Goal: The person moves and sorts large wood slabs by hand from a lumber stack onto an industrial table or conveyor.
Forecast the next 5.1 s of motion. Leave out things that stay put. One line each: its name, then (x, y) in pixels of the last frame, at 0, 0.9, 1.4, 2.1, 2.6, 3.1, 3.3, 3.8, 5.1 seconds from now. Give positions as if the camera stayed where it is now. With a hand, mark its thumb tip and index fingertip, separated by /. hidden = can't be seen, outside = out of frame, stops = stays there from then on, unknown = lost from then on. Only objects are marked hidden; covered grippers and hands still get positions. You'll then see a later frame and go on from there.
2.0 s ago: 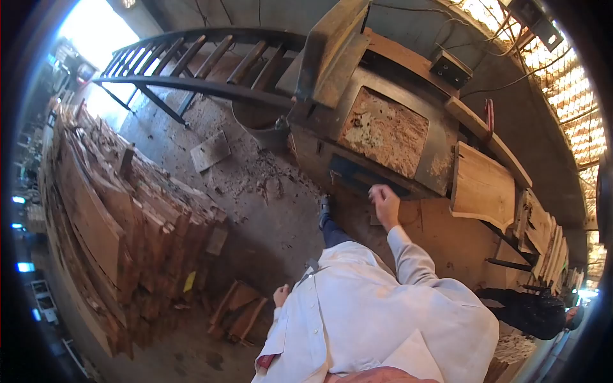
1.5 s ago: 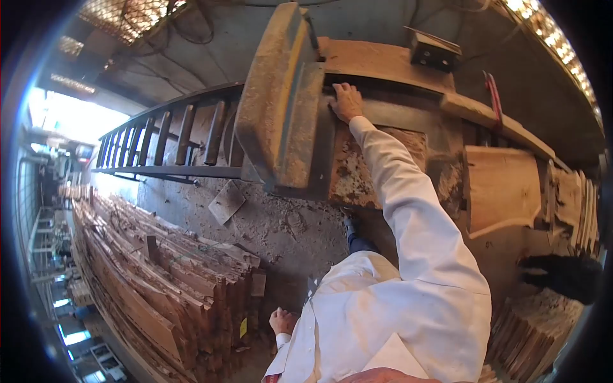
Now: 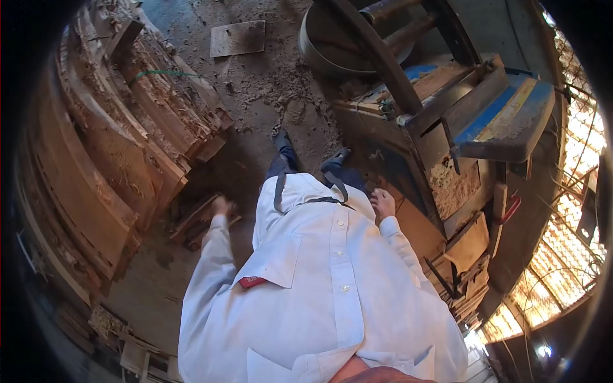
long thin wood strip: hidden hidden hidden hidden hidden hidden hidden (66, 114) (39, 209)
left hand: (233, 201)/(228, 203) (230, 165)/(230, 167) (271, 223)/(266, 223) (234, 159)/(232, 162) (256, 202)/(259, 209) (261, 192)/(259, 194) (246, 191)/(246, 193) (229, 213)/(229, 211) (200, 231)/(202, 226)
right hand: (376, 190)/(373, 190) (364, 213)/(364, 211) (395, 207)/(392, 206) (351, 191)/(348, 191) (362, 151)/(358, 153) (361, 147)/(360, 149) (335, 124)/(335, 125) (74, 124)/(78, 103) (160, 199)/(155, 182)

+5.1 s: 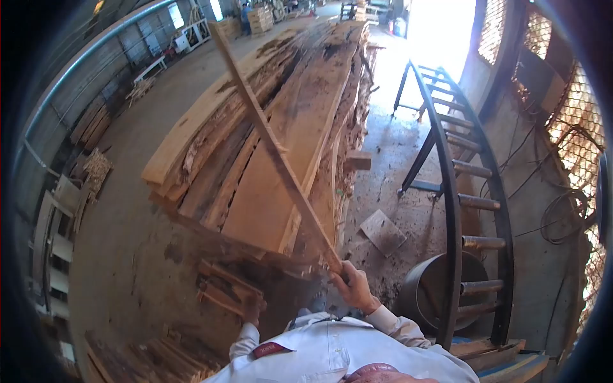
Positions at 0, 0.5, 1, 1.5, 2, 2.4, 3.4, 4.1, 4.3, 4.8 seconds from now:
long wide wood slab with a dark crack: (302, 113) (302, 113) (302, 113) (297, 132) (302, 129) (303, 115) (318, 116) (338, 128) stops
long thin wood strip: (280, 161) (200, 259) (187, 292) hidden hidden hidden hidden hidden hidden hidden
left hand: (257, 297)/(260, 296) (245, 297)/(249, 287) (211, 299)/(214, 297) (197, 275)/(194, 271) (214, 211)/(206, 205) (226, 196)/(215, 200) (249, 202)/(233, 208) (276, 237)/(261, 235) stops
right hand: (332, 276)/(337, 268) (297, 327)/(300, 318) (260, 316)/(257, 304) (278, 241)/(292, 234) (278, 225)/(288, 223) (278, 226)/(295, 227) (312, 237)/(325, 236) (374, 240)/(375, 240) (358, 233)/(360, 236) (365, 233)/(386, 231)

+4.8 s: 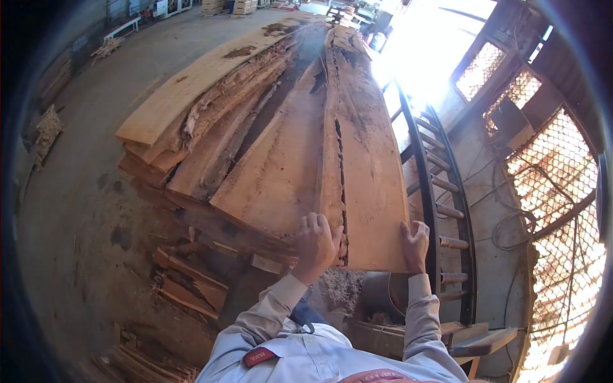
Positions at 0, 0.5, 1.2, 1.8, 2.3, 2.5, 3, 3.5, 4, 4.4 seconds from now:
long wide wood slab with a dark crack: (359, 124) (373, 140) (407, 195) (371, 335) (357, 360) (384, 369) (401, 382) outside outside outside
left hand: (340, 228)/(324, 224) (340, 229)/(323, 225) (334, 287)/(308, 280) outside outside outside outside outside outside outside
right hand: (406, 225)/(417, 224) (403, 228)/(396, 232) (399, 276)/(392, 274) outside/(375, 382) outside outside outside outside outside outside

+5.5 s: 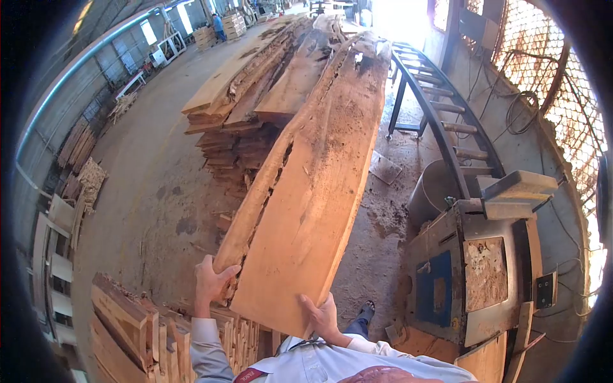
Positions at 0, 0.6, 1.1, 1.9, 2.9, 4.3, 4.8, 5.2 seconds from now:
long wide wood slab with a dark crack: (330, 148) (329, 153) (308, 165) (422, 164) (458, 187) (454, 161) (449, 154) (418, 160)
left hand: (237, 269)/(220, 264) (193, 289)/(209, 271) (183, 275)/(199, 282) (428, 351)/(412, 334) (465, 318)/(472, 308) (450, 167)/(450, 165) (473, 153)/(470, 151) (468, 142)/(466, 139)
right hand: (303, 297)/(315, 294) (311, 297)/(311, 290) (328, 289)/(315, 291) (391, 287)/(369, 288) (427, 316)/(418, 306) (436, 332)/(426, 329) (437, 330)/(428, 335) (433, 334)/(423, 340)

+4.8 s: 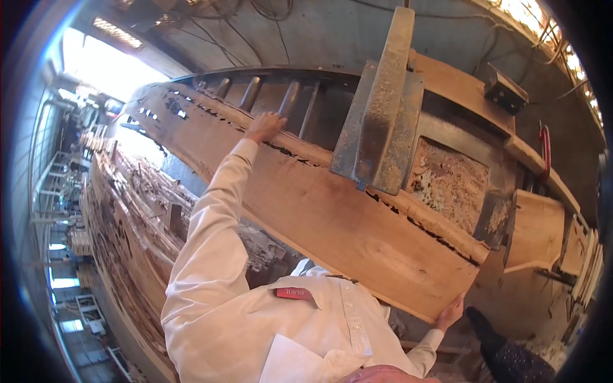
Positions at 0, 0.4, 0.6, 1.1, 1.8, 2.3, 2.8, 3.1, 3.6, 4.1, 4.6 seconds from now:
long wide wood slab with a dark crack: (273, 182) (266, 184) (261, 185) (273, 189) (321, 210) (330, 221) (302, 201) (299, 183) (318, 179) (302, 195) (324, 222)
thin reddish bark edge strip: (302, 145) (297, 142) (292, 137) (295, 155) (286, 233) (273, 289) (245, 292) (267, 292) (278, 321) hidden hidden
left hand: (284, 121)/(280, 120) (266, 119)/(260, 116) (263, 123)/(256, 116) (239, 153)/(224, 149) (261, 267)/(241, 270) (236, 346)/(222, 351) (245, 329)/(240, 331) (273, 324)/(271, 326) (273, 355)/(270, 356) (301, 314)/(301, 312) (294, 251)/(301, 246)
right hand: (463, 295)/(461, 292) (463, 295)/(462, 294) (463, 296)/(460, 295) (462, 298)/(457, 295) (464, 296)/(452, 301) (464, 295)/(453, 298) (459, 298)/(456, 291) (458, 298)/(456, 291) (454, 296)/(455, 294) (461, 297)/(457, 291) (452, 310)/(442, 306)

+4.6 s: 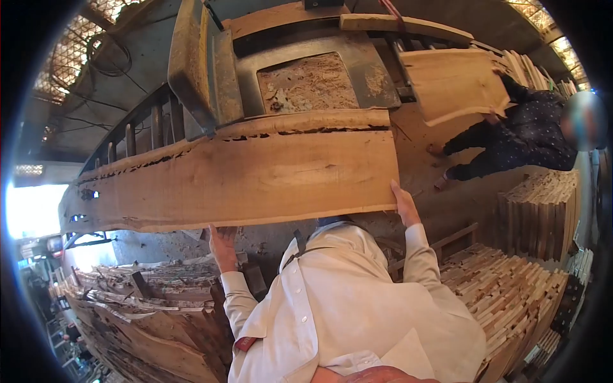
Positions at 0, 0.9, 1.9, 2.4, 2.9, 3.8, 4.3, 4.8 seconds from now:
long wide wood slab with a dark crack: (211, 182) (164, 176) (154, 186) (168, 160) (158, 135) stops
left hand: (211, 226)/(218, 221) (206, 202)/(214, 199) (232, 204)/(239, 199) (176, 199)/(183, 195) (168, 165)/(180, 167) (157, 169)/(163, 168) (163, 163)/(172, 165) (172, 164)/(172, 165)
right hand: (394, 182)/(386, 188) (385, 155)/(380, 165) (428, 152)/(430, 163) (374, 132)/(375, 140) (360, 77)/(365, 84) (362, 96)/(380, 88) (367, 86)/(379, 85) (367, 89)/(380, 86)

